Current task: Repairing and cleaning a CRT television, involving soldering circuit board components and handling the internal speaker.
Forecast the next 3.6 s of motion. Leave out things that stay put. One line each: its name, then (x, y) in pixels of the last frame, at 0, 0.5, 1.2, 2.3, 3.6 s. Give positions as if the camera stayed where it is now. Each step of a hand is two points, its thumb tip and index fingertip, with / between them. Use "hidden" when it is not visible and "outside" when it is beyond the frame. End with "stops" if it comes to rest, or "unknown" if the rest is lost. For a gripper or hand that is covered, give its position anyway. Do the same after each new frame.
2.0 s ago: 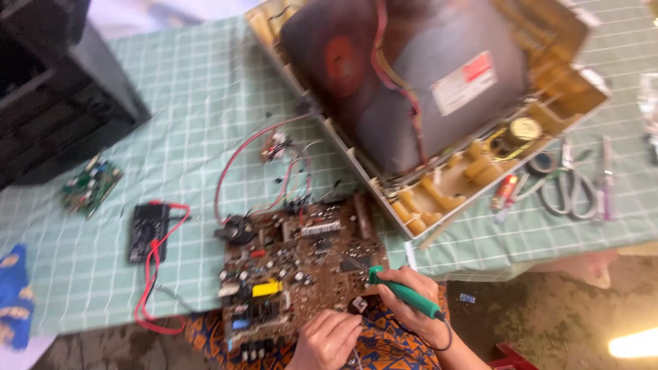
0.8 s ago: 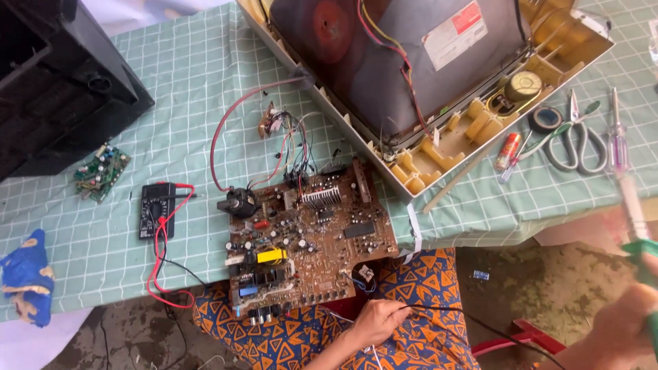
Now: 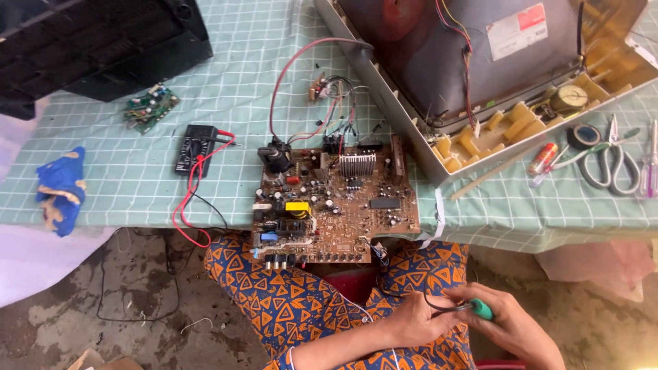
green soldering iron: (477, 307) (635, 327) (462, 282) (629, 314) (488, 293)
left hand: (464, 313)/(448, 327) (442, 302)/(437, 310) (424, 278)/(431, 278) (426, 284)/(424, 290) (449, 273)/(483, 275)
right hand: (459, 315)/(448, 295) (598, 299)/(593, 294) (456, 295)/(451, 284) (590, 294)/(580, 299) (475, 301)/(482, 300)

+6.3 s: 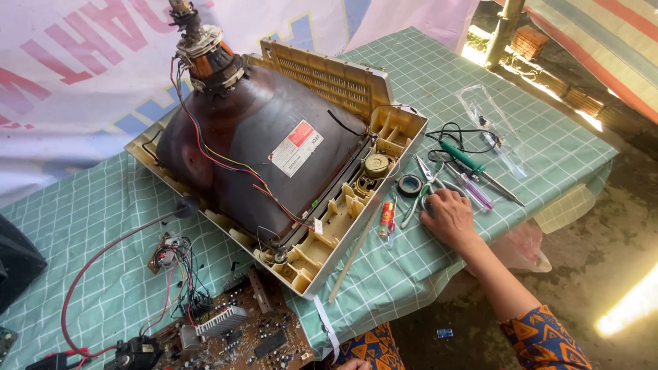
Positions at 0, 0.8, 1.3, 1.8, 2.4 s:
grey-handled scissors: (440, 188) (456, 195) stops
orange solder tube: (388, 217) (388, 217) (388, 217) (383, 207) (413, 206)
right hand: (420, 213)/(429, 203) (432, 212)/(437, 207) (414, 211)/(419, 215) (392, 224)/(390, 203) (429, 208)/(434, 214)

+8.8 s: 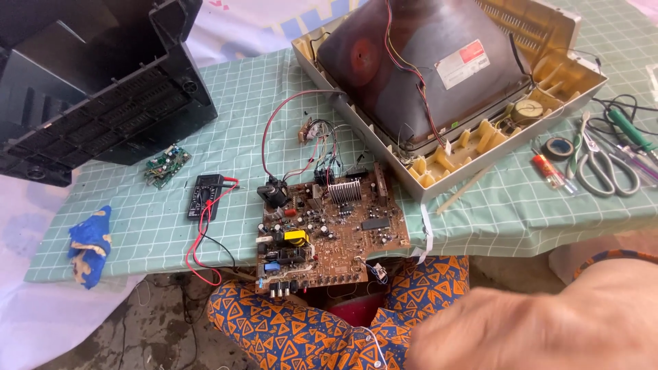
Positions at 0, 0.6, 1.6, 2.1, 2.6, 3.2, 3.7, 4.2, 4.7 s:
small wired CRT neck board: (308, 131) (308, 131) (309, 130) (309, 138) (324, 132) (292, 217) (296, 254) (358, 266) (378, 273)
left hand: (163, 369)/(167, 331) (212, 301)/(197, 287) (319, 120)/(293, 130) (309, 129)/(308, 133) (327, 160)/(323, 158) (302, 248)/(267, 229) (303, 288)/(278, 260) (352, 291)/(340, 274) (349, 290)/(349, 281)
right hand: (435, 368)/outside (486, 205)/(451, 215) (435, 216)/(431, 217) (434, 218)/(430, 220) (430, 218)/(427, 219) (430, 219)/(427, 222) (380, 243)/(374, 244) (379, 259)/(361, 259) (380, 280)/(375, 269)

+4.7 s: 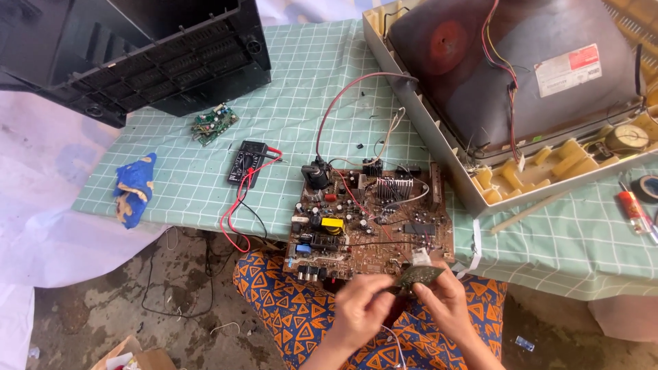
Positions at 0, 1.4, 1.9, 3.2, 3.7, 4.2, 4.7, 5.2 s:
small wired CRT neck board: (416, 277) (354, 287) (348, 287) (344, 251) (408, 242) (411, 246) (406, 244) (406, 244)
long grey wire: (406, 200) (406, 200) (396, 221) (530, 256) (541, 264) (540, 276) outside outside
left hand: (387, 290)/(388, 281) (348, 263)/(356, 268) (339, 260)/(349, 263) (334, 236)/(342, 233) (395, 230)/(396, 229) (398, 239)/(390, 224) (407, 272)/(410, 242) (403, 268)/(411, 255)
right hand: (416, 285)/(413, 272) (374, 295)/(369, 273) (406, 218)/(401, 203) outside outside outside (532, 359)/(497, 360) outside

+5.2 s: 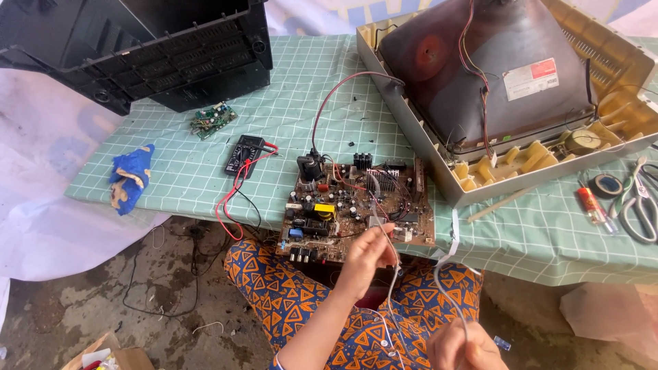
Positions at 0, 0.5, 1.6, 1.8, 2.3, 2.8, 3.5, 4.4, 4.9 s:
long grey wire: (394, 288) (347, 291) (356, 287) (390, 255) (397, 217) (397, 269) (379, 275) (411, 301) (397, 282)
left hand: (388, 241)/(395, 231) (288, 254)/(301, 256) (347, 294)/(353, 281) (358, 294)/(362, 271) (380, 266)/(388, 256) (367, 269)/(365, 262) (361, 280)/(367, 266) (382, 296)/(375, 293) (368, 280)/(371, 270)
right hand: (470, 342)/(446, 365) (426, 271)/(409, 274) (427, 209)/(408, 207) (440, 214)/(422, 212) (431, 258)/(412, 262) (460, 236)/(424, 246) (387, 280)/(373, 267) (379, 287)/(382, 288) (385, 278)/(378, 276)

